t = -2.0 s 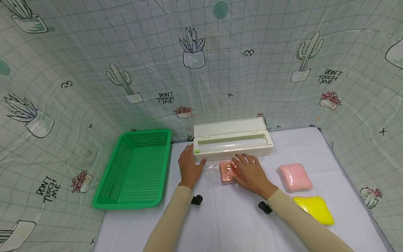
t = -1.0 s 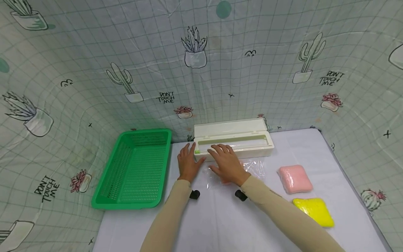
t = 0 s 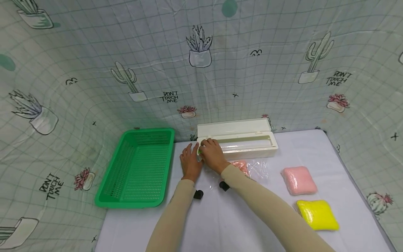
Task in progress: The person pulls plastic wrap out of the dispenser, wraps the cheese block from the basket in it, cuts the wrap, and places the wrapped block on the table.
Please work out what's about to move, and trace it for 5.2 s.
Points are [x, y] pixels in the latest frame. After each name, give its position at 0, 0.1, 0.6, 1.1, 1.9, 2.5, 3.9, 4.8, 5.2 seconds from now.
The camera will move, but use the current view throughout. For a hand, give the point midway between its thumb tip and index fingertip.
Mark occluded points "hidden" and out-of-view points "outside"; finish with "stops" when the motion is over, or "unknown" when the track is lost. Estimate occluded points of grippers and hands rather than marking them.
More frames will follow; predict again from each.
green slide cutter of the wrap dispenser: [200, 152] [200, 152] [203, 152] [213, 151] [232, 149] [236, 148] [263, 147] [272, 146] hidden
right hand: [202, 152] [202, 151] [205, 150] [215, 150] [233, 149] [237, 148] [263, 146] [273, 146] [255, 151]

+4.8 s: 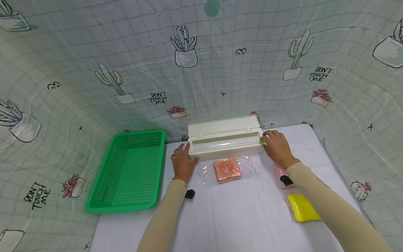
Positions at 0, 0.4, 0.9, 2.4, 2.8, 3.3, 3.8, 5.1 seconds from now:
left hand: [196, 149] [199, 154] [203, 167] [224, 172] [224, 171] [223, 176] [230, 185] [227, 183]
right hand: [262, 142] [245, 148] [250, 153] [232, 170] [232, 172] [237, 175] [236, 182] [234, 173]

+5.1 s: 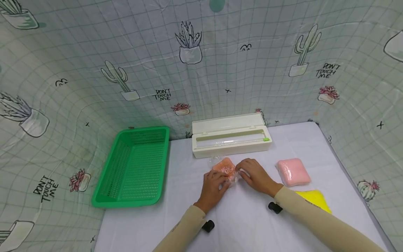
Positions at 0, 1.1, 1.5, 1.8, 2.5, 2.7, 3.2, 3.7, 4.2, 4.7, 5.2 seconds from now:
pink cheese block in plastic wrap: [225, 171] [226, 172] [226, 174] [229, 186] [230, 186] stops
left hand: [231, 181] [228, 183] [227, 183] [227, 194] [221, 171] [221, 169] [225, 173] [227, 182] [228, 187] [229, 187] [232, 195]
right hand: [238, 170] [234, 176] [235, 177] [235, 191] [230, 163] [228, 164] [232, 171] [234, 184] [233, 186] [233, 187] [239, 180]

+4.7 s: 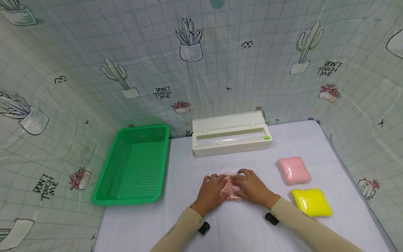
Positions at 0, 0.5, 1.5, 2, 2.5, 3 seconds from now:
pink cheese block in plastic wrap: [231, 188] [231, 187] [234, 184] [234, 181] [243, 177] [248, 174]
left hand: [229, 186] [232, 193] [223, 179] [229, 183] [238, 178] [244, 175]
right hand: [233, 185] [240, 179] [239, 171] [239, 180] [248, 174] [255, 172]

